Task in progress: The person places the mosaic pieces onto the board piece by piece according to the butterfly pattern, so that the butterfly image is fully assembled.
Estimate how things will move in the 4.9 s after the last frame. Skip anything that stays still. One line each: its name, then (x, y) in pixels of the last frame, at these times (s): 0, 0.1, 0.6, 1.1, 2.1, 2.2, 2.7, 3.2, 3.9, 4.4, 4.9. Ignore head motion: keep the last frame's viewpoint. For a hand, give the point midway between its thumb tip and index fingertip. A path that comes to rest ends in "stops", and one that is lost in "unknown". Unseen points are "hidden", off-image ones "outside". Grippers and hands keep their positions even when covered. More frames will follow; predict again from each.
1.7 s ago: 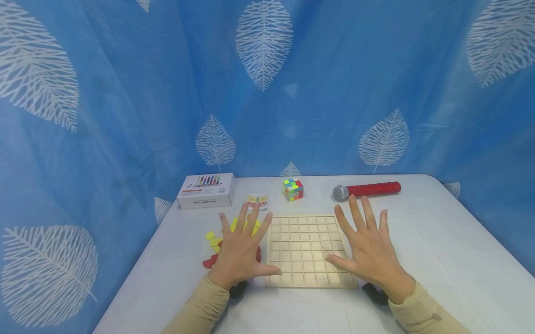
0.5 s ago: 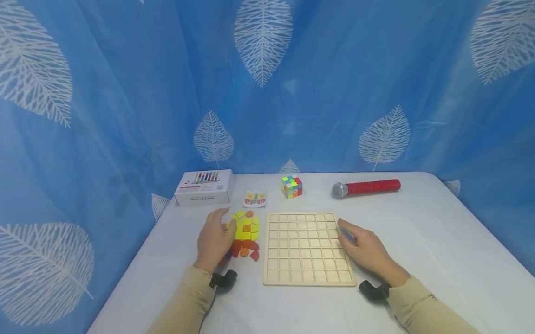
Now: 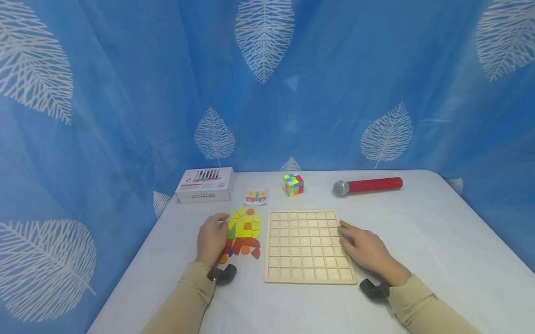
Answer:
yellow mosaic tile: (257, 219) (257, 219) hidden hidden hidden (261, 222) (269, 220) (274, 224) stops
left hand: (228, 221) (230, 222) (262, 225) (265, 230) (261, 230) (261, 229) (269, 220) (273, 224) (274, 225) (271, 223) (251, 216)

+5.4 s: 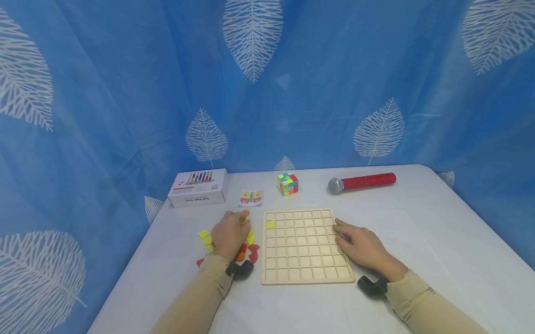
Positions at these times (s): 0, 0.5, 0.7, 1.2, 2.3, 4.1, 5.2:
yellow mosaic tile: (243, 222) (247, 219) (247, 219) (253, 217) (280, 227) stops
left hand: (247, 220) (247, 220) (248, 219) (255, 219) (280, 234) (234, 219) (235, 216)

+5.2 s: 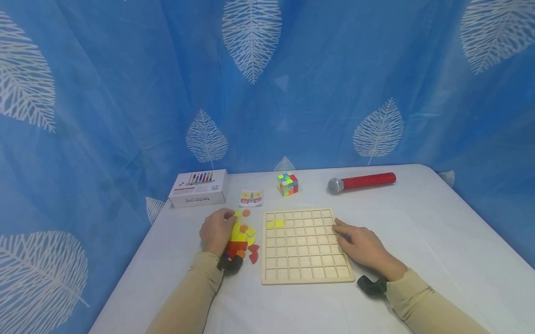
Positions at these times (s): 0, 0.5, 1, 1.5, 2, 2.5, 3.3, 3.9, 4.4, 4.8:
yellow mosaic tile: (233, 218) (239, 213) (276, 212) (290, 219) (290, 223) stops
left hand: (235, 216) (242, 212) (275, 208) (291, 215) (290, 219) (291, 222) (290, 224) (268, 211) (251, 216) (254, 213)

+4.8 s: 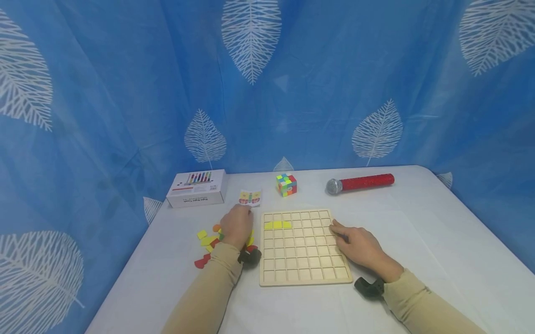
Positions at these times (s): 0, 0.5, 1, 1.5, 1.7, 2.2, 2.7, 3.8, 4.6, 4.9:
round orange mosaic tile: (249, 212) (277, 217) (297, 226) stops
left hand: (253, 213) (282, 217) (303, 227) (302, 232) (302, 234) (302, 232) (302, 231) (236, 236) (252, 245) (252, 248)

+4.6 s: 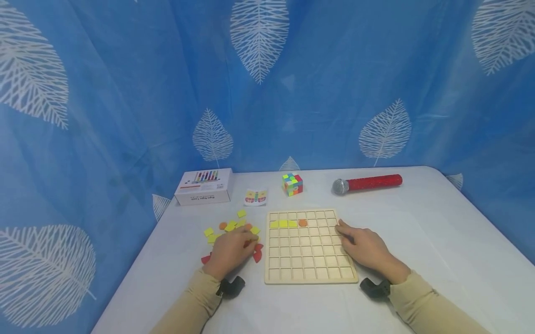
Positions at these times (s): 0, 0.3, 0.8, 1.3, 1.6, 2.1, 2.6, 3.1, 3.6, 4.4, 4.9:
yellow mosaic tile: (255, 240) (256, 240) (254, 236) (288, 224) (307, 220) (316, 222) stops
left hand: (258, 244) (258, 246) (256, 238) (289, 226) (309, 219) (316, 221) (315, 226) (304, 217) (236, 219) (233, 229) (231, 231)

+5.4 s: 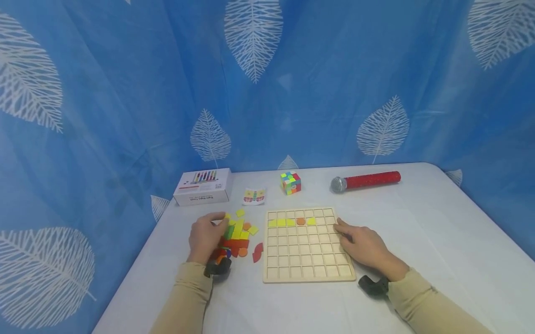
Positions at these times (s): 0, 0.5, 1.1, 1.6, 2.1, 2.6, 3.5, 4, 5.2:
yellow mosaic tile: (226, 221) (285, 221) (322, 221) (321, 221) (321, 221) (321, 221) (321, 221) hidden hidden
yellow mosaic tile: (232, 223) (232, 223) (232, 223) (232, 223) (230, 223) (229, 223) (283, 217) (329, 220) (334, 222)
left hand: (227, 219) (295, 222) (317, 225) (318, 219) (233, 219) (232, 222) (285, 218) (329, 219) (328, 230)

